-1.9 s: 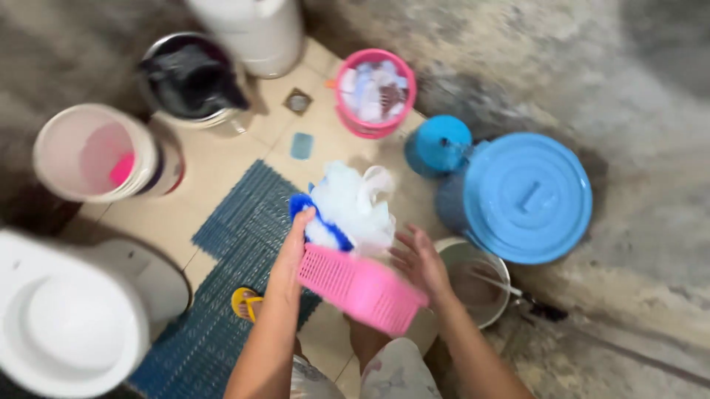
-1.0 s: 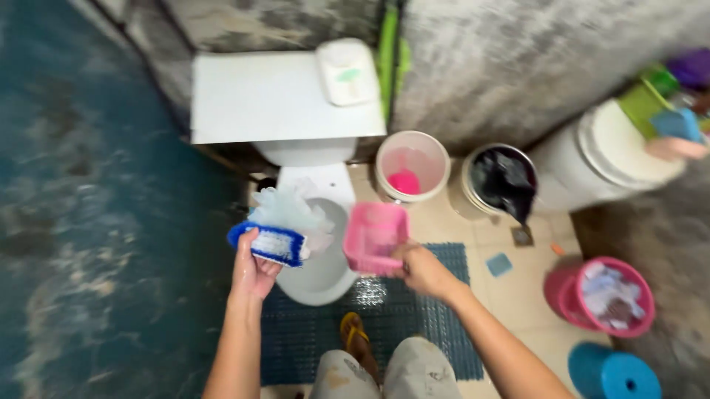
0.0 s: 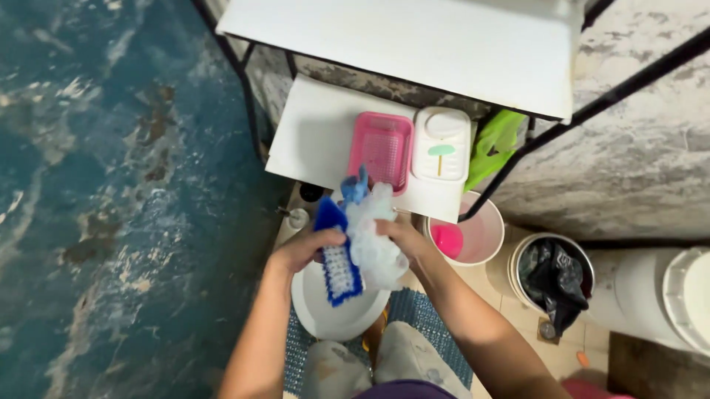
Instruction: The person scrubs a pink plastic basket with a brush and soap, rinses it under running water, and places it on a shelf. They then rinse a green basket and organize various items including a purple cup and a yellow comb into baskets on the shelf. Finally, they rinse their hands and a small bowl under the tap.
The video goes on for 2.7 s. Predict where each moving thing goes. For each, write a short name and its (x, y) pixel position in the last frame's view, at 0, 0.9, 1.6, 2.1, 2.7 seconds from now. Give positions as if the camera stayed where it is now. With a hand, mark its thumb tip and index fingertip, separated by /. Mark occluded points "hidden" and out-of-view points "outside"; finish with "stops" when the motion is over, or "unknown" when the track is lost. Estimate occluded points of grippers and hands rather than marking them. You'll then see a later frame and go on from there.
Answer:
pink plastic basket: (382, 152) (386, 155) (411, 137) (480, 31) (441, 16)
blue scrub brush: (336, 253) (279, 243) (314, 231) (330, 201) (457, 289)
white mesh bath puff bundle: (374, 233) (390, 142) (461, 126) outside outside
left hand: (338, 234)/(347, 224) (276, 224)/(282, 218) (317, 213)/(322, 204) (336, 197)/(320, 180) (460, 306)/(450, 291)
right hand: (374, 227)/(365, 219) (384, 174)/(392, 170) (474, 213)/(449, 202) (467, 81)/(474, 37) (461, 283)/(489, 245)

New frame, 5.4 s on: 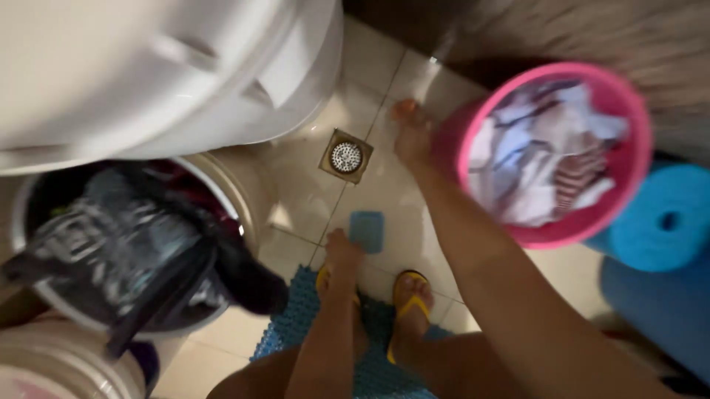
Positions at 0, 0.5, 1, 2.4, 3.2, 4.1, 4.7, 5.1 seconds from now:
blue soap dish grate: (366, 232) (366, 245) (366, 223) (461, 208) (235, 68) (170, 29) outside outside
small orange soap bar: (404, 109) (393, 143) (382, 177) (615, 272) (330, 54) (210, 2) outside hidden
left hand: (356, 243)/(341, 235) (377, 253)/(350, 222) (360, 230)/(353, 211) unknown
right hand: (401, 130)/(396, 115) (371, 141)/(365, 127) (391, 166)/(388, 152) (536, 227)/(529, 221) (282, 46)/(301, 56) (201, 2)/outside outside unknown

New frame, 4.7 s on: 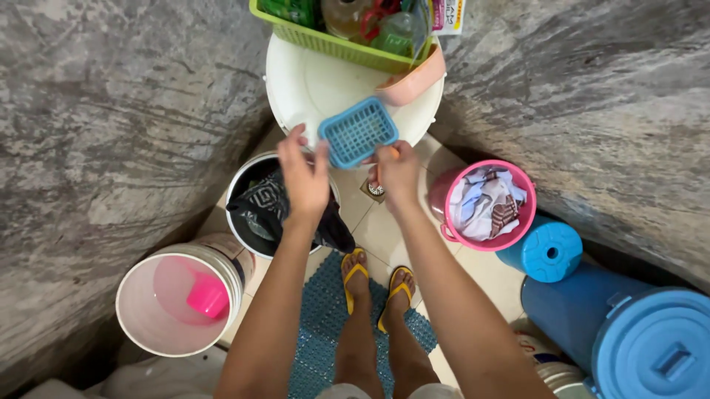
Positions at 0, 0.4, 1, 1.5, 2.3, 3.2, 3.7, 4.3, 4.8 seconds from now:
blue soap dish grate: (358, 133) (354, 130) (358, 129) (304, 187) hidden hidden hidden hidden hidden
small orange soap bar: (393, 153) (380, 143) (361, 129) (303, 176) hidden hidden hidden hidden hidden
blue soap dish base: (357, 133) (354, 132) (358, 131) (306, 189) hidden hidden hidden hidden hidden
peach soap dish with orange soap: (414, 78) (414, 78) (418, 99) (418, 156) outside outside hidden hidden hidden
green basket of toiletries: (344, 27) (344, 27) (344, 27) (344, 27) (344, 27) (344, 27) (344, 27) outside (459, 108)
white cup of sachets and scissors: (397, 13) (397, 13) (397, 13) (397, 13) (397, 13) (397, 13) (397, 13) (397, 13) (520, 83)
left hand: (324, 144)/(302, 126) (331, 143)/(315, 121) (346, 172)/(347, 119) (327, 222)/(280, 194) unknown
right hand: (379, 146)/(381, 148) (366, 152)/(369, 139) (429, 136)/(422, 112) (422, 209)/(418, 205) outside outside (264, 321)/(255, 323) (436, 18)/(433, 8) (505, 141)/(503, 135)

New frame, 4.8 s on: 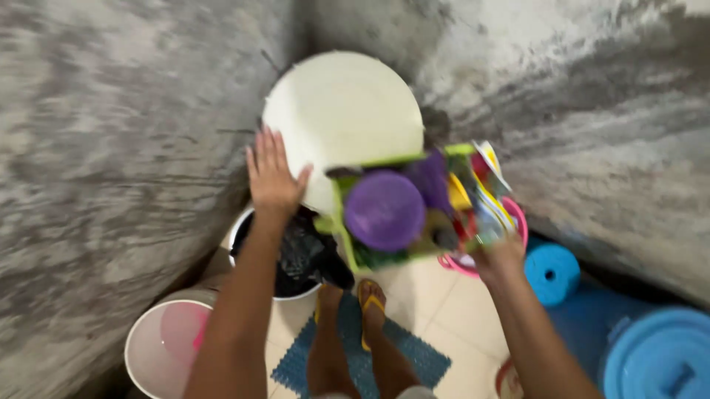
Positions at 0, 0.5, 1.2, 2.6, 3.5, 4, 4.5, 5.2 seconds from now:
green basket of toiletries: (416, 211) (560, 312) (544, 331) outside outside outside outside outside
white cup of sachets and scissors: (477, 197) (618, 355) (576, 390) outside outside outside outside outside
left hand: (311, 165)/(275, 133) (425, 139)/(393, 100) (350, 131)/(322, 99) (476, 265)/(469, 238) outside outside outside outside
right hand: (484, 218)/(481, 208) (586, 361)/(583, 344) (554, 385)/(554, 373) outside outside outside outside outside

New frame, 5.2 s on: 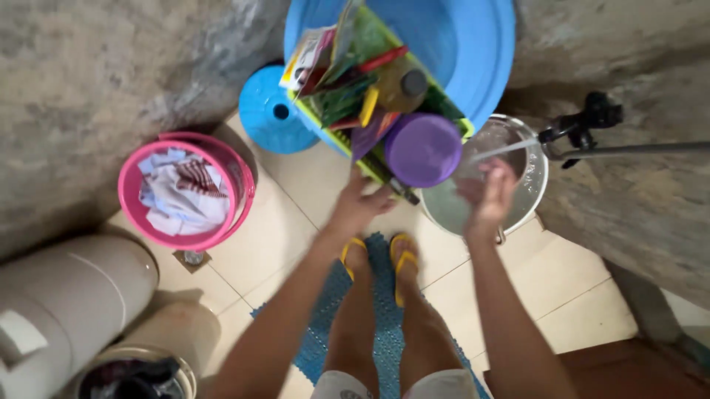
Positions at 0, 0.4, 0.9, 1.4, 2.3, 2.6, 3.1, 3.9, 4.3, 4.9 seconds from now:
green basket of toiletries: (379, 105) (368, 112) (364, 110) (370, 109) (354, 120) (309, 217) (343, 335) (342, 340) (300, 326) (286, 294)
brown water dipper: (491, 153) (491, 153) (491, 153) (491, 153) (487, 187) (511, 240) (415, 269) (318, 277) (342, 289) (392, 279)
white cup of sachets and scissors: (338, 86) (326, 89) (334, 87) (335, 83) (319, 106) (266, 222) (318, 320) (304, 333) (260, 339) (249, 322)
left hand: (375, 188)/(360, 157) (295, 69)/(277, 45) (331, 63)/(335, 68) (321, 93)/(328, 79) (340, 161)/(346, 156) (315, 262)/(316, 258) (322, 368)/(312, 353) (330, 374)/(317, 357) (312, 367)/(307, 350) (314, 334)/(320, 328)
right hand: (491, 173)/(493, 162) (438, 144)/(431, 165) (442, 138)/(426, 155) (442, 137)/(428, 153) (476, 227)/(483, 239) (500, 291)/(507, 294) (427, 314)/(436, 314) (370, 303)/(377, 286) (395, 320)/(400, 297) (425, 333)/(431, 311)

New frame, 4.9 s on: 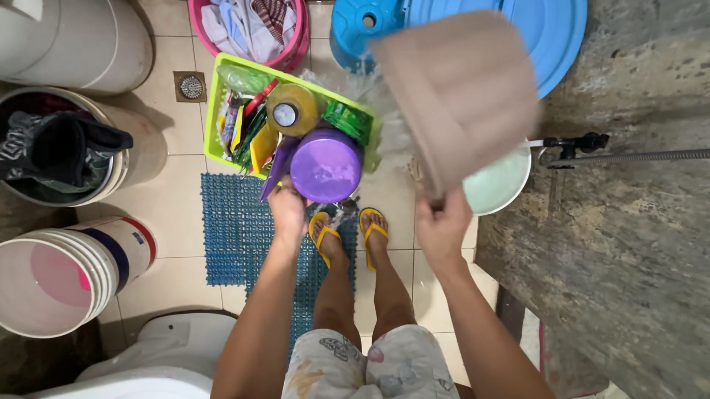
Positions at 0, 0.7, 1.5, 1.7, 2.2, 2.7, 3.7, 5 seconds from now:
green basket of toiletries: (291, 124) (270, 139) (313, 174) (308, 172) (290, 148) (250, 182) outside outside
brown water dipper: (457, 98) (479, 167) (459, 51) (421, 54) (502, 131) (470, 162) stops
white cup of sachets and scissors: (244, 124) (214, 141) (266, 158) (264, 156) (241, 148) (189, 194) outside outside
left hand: (290, 176)/(299, 174) (278, 192)/(277, 184) (296, 211)/(294, 195) (296, 208)/(293, 189) (285, 199)/(285, 189) (254, 246)/(249, 233) outside outside
right hand: (419, 189)/(436, 173) (463, 208)/(465, 215) (394, 144)/(405, 144) (379, 146)/(391, 140) (438, 201)/(450, 201) (356, 248)/(365, 170) outside (106, 398)/outside

